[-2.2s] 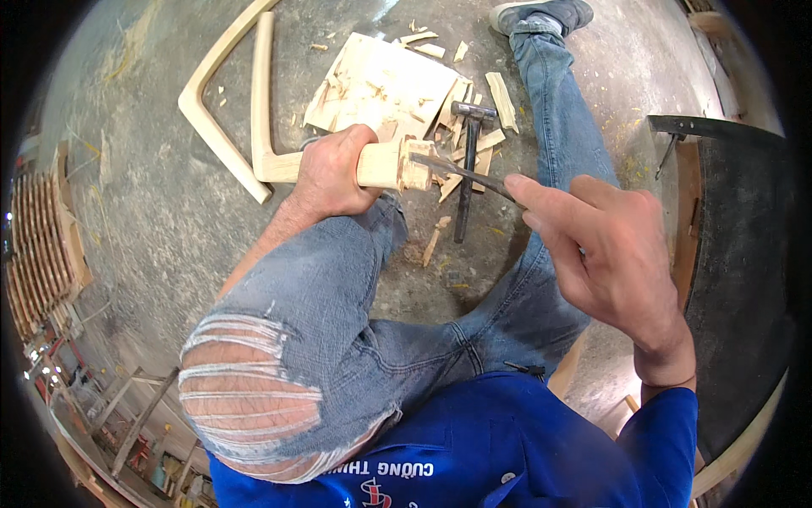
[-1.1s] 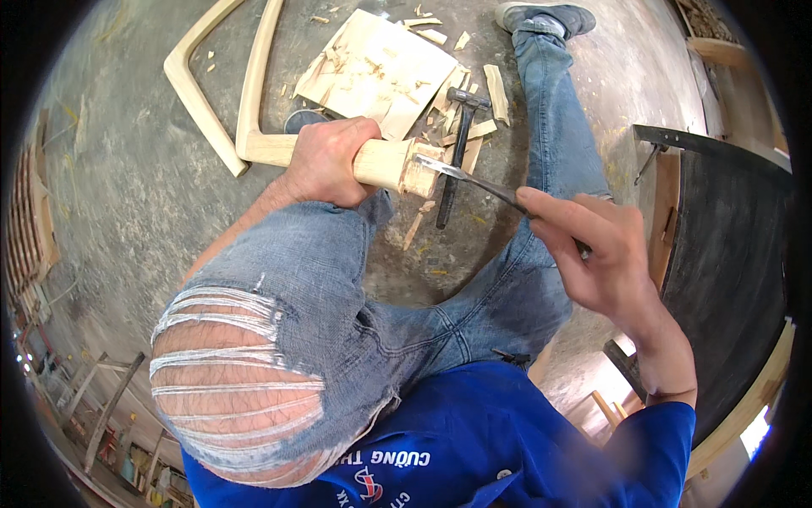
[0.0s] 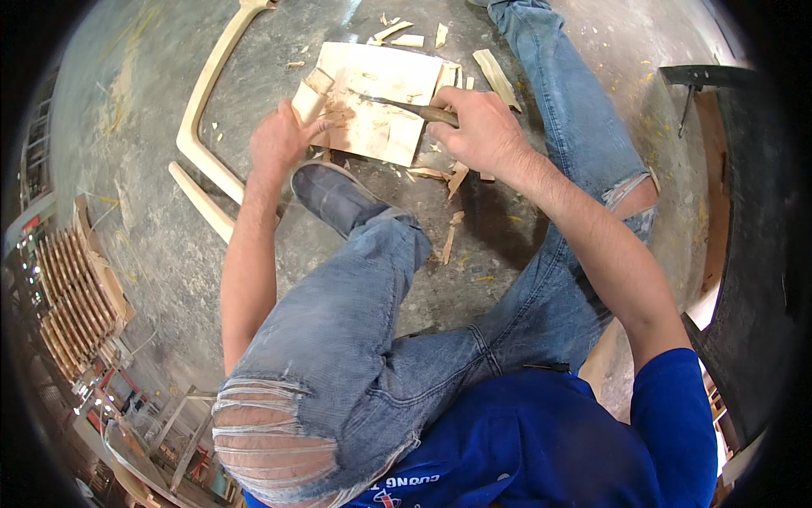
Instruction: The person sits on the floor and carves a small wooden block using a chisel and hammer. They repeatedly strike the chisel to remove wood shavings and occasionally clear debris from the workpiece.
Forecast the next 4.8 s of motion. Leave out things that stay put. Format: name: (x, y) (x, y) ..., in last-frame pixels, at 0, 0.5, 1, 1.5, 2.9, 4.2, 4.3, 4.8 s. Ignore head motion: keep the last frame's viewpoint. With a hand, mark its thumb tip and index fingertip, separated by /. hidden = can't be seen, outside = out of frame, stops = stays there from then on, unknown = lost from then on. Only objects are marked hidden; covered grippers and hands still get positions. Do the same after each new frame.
L-shaped wooden piece with tenon end: (306, 105) (358, 140) (360, 168) stops
wood-handled chisel: (416, 110) (434, 111) (428, 127) (367, 60) (378, 83) (402, 83) (408, 80) (380, 75)
black-handled hammer: (459, 159) (459, 159) (459, 159) (467, 147) (498, 111) (526, 82) (490, 48) (506, 72)
left hand: (332, 129)/(288, 119) (377, 171)/(342, 166) (360, 136)/(352, 121) (381, 67)/(379, 57) (386, 58)/(394, 53) (408, 71)/(422, 66) (410, 74)/(421, 67) (385, 59)/(388, 56)
right hand: (434, 128)/(439, 112) (447, 127)/(455, 115) (440, 138)/(440, 132) (463, 145)/(484, 150) (476, 82)/(473, 82) (495, 45)/(485, 12) (489, 52)/(477, 19) (490, 64)/(487, 33)

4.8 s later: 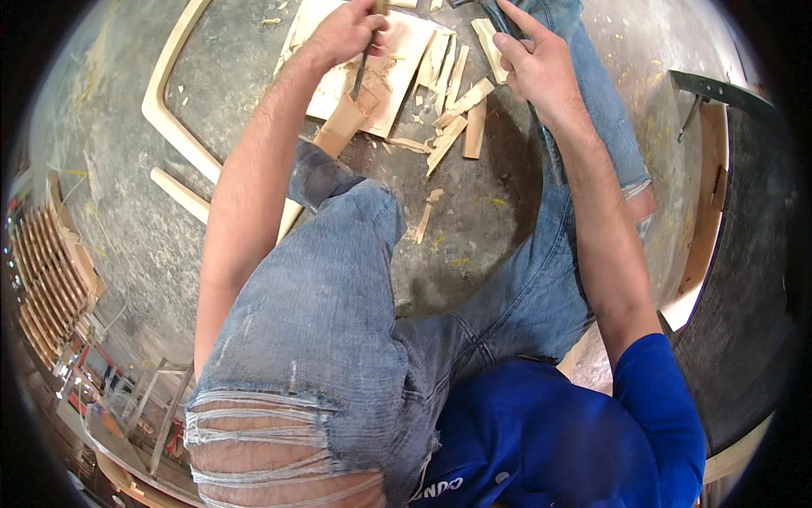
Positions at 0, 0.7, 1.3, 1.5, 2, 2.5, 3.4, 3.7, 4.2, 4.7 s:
wood-handled chisel: (370, 36) (345, 26) (369, 39) (375, 36) (376, 35) (314, 16) (331, 47) (338, 43) (332, 51) (325, 50)
black-handled hammer: (518, 48) (511, 59) (518, 60) (532, 29) (512, 15) (531, 69) (529, 83) stops
left hand: (378, 19)/(382, 16) (354, 6)/(351, 2) (380, 27)/(389, 19) (384, 28)/(391, 28) (386, 27)/(389, 27) outside (354, 48)/(326, 36) (357, 45)/(336, 26) (350, 52)/(333, 37) (327, 54)/(325, 30)
right hand: (500, 37)/(500, 4) (491, 41)/(490, 9) (498, 36)/(496, 7) (503, 13)/outside (498, 12)/outside (508, 15)/outside (504, 25)/outside stops

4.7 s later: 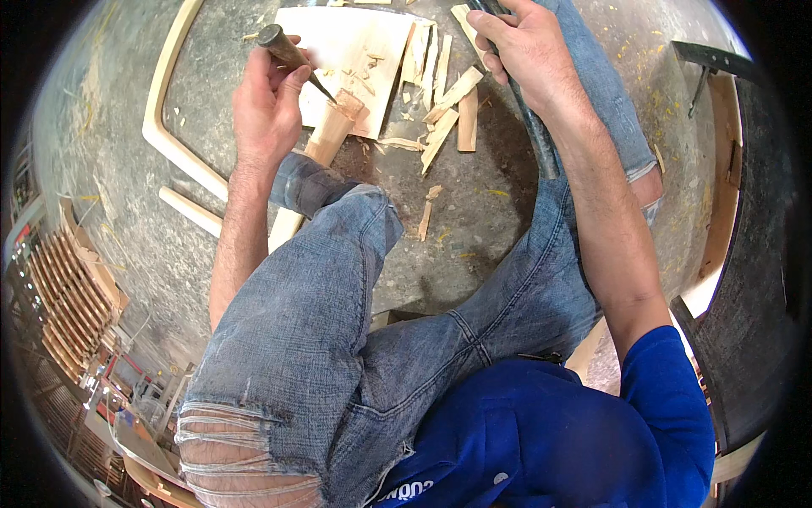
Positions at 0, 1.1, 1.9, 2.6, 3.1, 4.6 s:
wood-handled chisel: (297, 62) (316, 82) (301, 102) (308, 109) (247, 73) (301, 85)
black-handled hammer: (510, 70) (420, 48) (385, 53) (377, 62) (432, 37) (429, 33)
left hand: (299, 66)/(294, 42) (317, 93)/(315, 70) (326, 108)/(317, 92) (325, 116)/(323, 98) (260, 61)/(242, 57) (322, 85)/(309, 69)
right hand: (476, 15)/outside (415, 63)/(358, 14) (433, 82)/(365, 28) (415, 92)/(347, 47) (438, 54)/(401, 4) (433, 59)/(403, 7)

